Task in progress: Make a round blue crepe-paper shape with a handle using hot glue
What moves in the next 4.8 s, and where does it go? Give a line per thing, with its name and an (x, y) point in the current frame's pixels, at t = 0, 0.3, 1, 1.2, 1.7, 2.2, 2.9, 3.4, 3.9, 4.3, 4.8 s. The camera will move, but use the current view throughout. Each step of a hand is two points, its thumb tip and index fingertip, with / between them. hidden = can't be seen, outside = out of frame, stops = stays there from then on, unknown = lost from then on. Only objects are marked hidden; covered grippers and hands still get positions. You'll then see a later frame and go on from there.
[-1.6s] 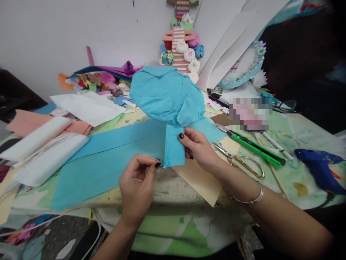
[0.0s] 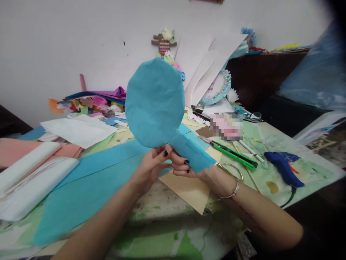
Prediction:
round blue crepe-paper shape with handle: (157, 107) (151, 106) (122, 127) (117, 130) (117, 132) (109, 131) (96, 129) (102, 129) (88, 130) stops
gold-handled scissors: (226, 168) (226, 168) (226, 168) (226, 168) (219, 170) (221, 172) (232, 175) (188, 173) (158, 167) (159, 166) (160, 164)
right hand: (171, 144)/(173, 154) (174, 140)/(169, 154) (160, 158)/(159, 153) (167, 146)/(166, 144) (222, 172)/(225, 170) (229, 181)/(226, 172) (226, 179)/(227, 168) (173, 167)/(179, 169) (143, 161)/(152, 163) (146, 160)/(153, 163) (147, 159)/(151, 161)

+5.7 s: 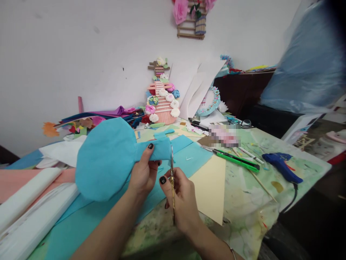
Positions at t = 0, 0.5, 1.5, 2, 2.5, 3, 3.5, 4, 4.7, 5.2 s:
round blue crepe-paper shape with handle: (110, 157) (114, 156) (131, 153) (133, 154) (132, 155) (124, 156) (131, 145) (125, 147) (112, 152) (114, 153)
gold-handled scissors: (172, 181) (170, 179) (170, 180) (173, 175) (174, 173) (188, 171) (170, 169) (184, 155) (176, 182) (174, 176)
left hand: (153, 143)/(152, 144) (154, 143)/(152, 144) (155, 145)/(156, 146) (159, 146)/(160, 146) (158, 146)/(159, 150) (155, 149)/(157, 139) (156, 141)/(163, 148) (164, 149)/(161, 154) (155, 145)/(151, 143) (156, 146)/(153, 145)
right hand: (160, 179)/(165, 183) (159, 177)/(164, 185) (158, 178)/(163, 184) (160, 172)/(167, 179) (163, 171)/(168, 177) (177, 171)/(185, 176) (169, 167)/(168, 159) (173, 153)/(177, 162) (164, 182)/(173, 183) (162, 176)/(172, 181)

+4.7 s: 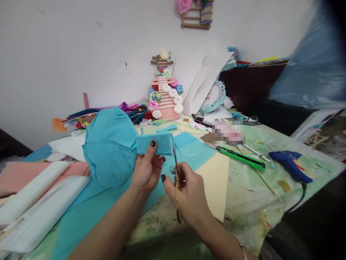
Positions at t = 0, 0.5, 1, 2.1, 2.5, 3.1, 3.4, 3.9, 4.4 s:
round blue crepe-paper shape with handle: (114, 147) (115, 148) (115, 150) (120, 149) (120, 150) (122, 149) (122, 149) (125, 149) (140, 147)
gold-handled scissors: (177, 178) (176, 172) (176, 169) (178, 169) (179, 166) (179, 165) (180, 164) (188, 163) (188, 154)
left hand: (156, 141)/(152, 139) (158, 141)/(155, 141) (158, 142)/(155, 145) (162, 143)/(159, 147) (164, 145)/(159, 147) (163, 144)/(159, 146) (163, 144)/(159, 146) (162, 144)/(157, 145) (165, 146)/(161, 151)
right hand: (165, 177)/(174, 179) (163, 172)/(174, 176) (165, 165)/(175, 177) (165, 165)/(176, 171) (165, 163)/(177, 171) (164, 163)/(179, 171) (166, 161)/(178, 171) (172, 163)/(185, 167) (174, 168)/(191, 156)

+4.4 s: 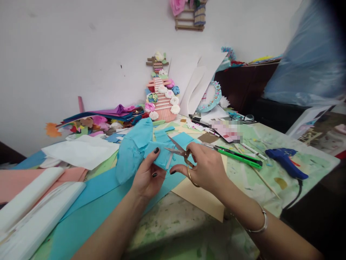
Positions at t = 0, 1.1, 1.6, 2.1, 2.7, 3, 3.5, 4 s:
round blue crepe-paper shape with handle: (135, 150) (136, 150) (121, 150) (105, 142) (81, 151) (104, 145) stops
gold-handled scissors: (185, 156) (201, 151) (187, 176) (203, 164) (212, 169) (192, 182) (189, 180) (192, 179)
left hand: (161, 149)/(157, 154) (162, 149)/(159, 151) (161, 147)/(156, 143) (166, 148)/(162, 151) (167, 151)/(164, 165) (166, 155)/(161, 163) stops
right hand: (170, 171)/(188, 157) (185, 159)/(201, 156) (174, 178)/(179, 178) (201, 167)/(199, 163) (213, 174)/(211, 165) (194, 189)/(192, 173) (190, 187)/(189, 172) (195, 186)/(192, 171)

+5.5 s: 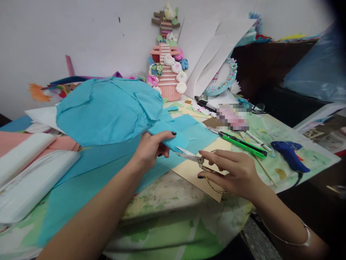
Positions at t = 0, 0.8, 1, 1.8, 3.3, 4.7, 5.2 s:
round blue crepe-paper shape with handle: (114, 112) (114, 112) (113, 111) (111, 110) (109, 114) (100, 107) (77, 93)
gold-handled scissors: (201, 162) (199, 162) (199, 161) (194, 162) (191, 159) (250, 143) (238, 180)
left hand: (176, 134)/(167, 141) (176, 134)/(169, 141) (176, 135)/(168, 142) (177, 136)/(171, 144) (176, 129)/(171, 143) (181, 137)/(176, 134) (180, 135)/(174, 139)
right hand: (204, 171)/(201, 154) (203, 171)/(199, 154) (203, 171)/(199, 154) (195, 171)/(195, 153) (192, 167)/(192, 150) (248, 147)/(252, 140) (241, 165)/(223, 171)

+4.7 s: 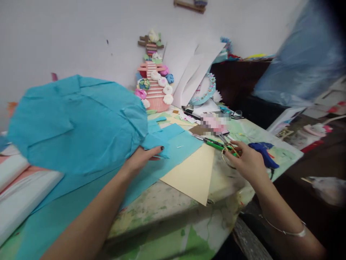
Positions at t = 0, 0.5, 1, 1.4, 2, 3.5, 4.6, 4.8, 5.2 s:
round blue crepe-paper shape with handle: (85, 126) (62, 118) (76, 190) (90, 183) (92, 184) (93, 186) (93, 193) stops
gold-handled scissors: (228, 147) (214, 181) (193, 195) (190, 203) (191, 206) (195, 205) (195, 203) (193, 202) (192, 201)
left hand: (166, 147)/(161, 145) (163, 146)/(158, 150) (148, 174)/(152, 166) (150, 176)/(156, 168) (152, 175)/(156, 169) (155, 177)/(164, 172) (163, 181)/(162, 170) (160, 178)/(168, 174) (159, 176)/(169, 173)
right hand: (226, 151)/(230, 144) (215, 168)/(203, 175) (188, 184)/(178, 188) (186, 200)/(172, 196) (182, 213)/(174, 200) (179, 209)/(180, 199) (181, 205)/(178, 194) (181, 203)/(177, 199) (183, 201)/(177, 193)

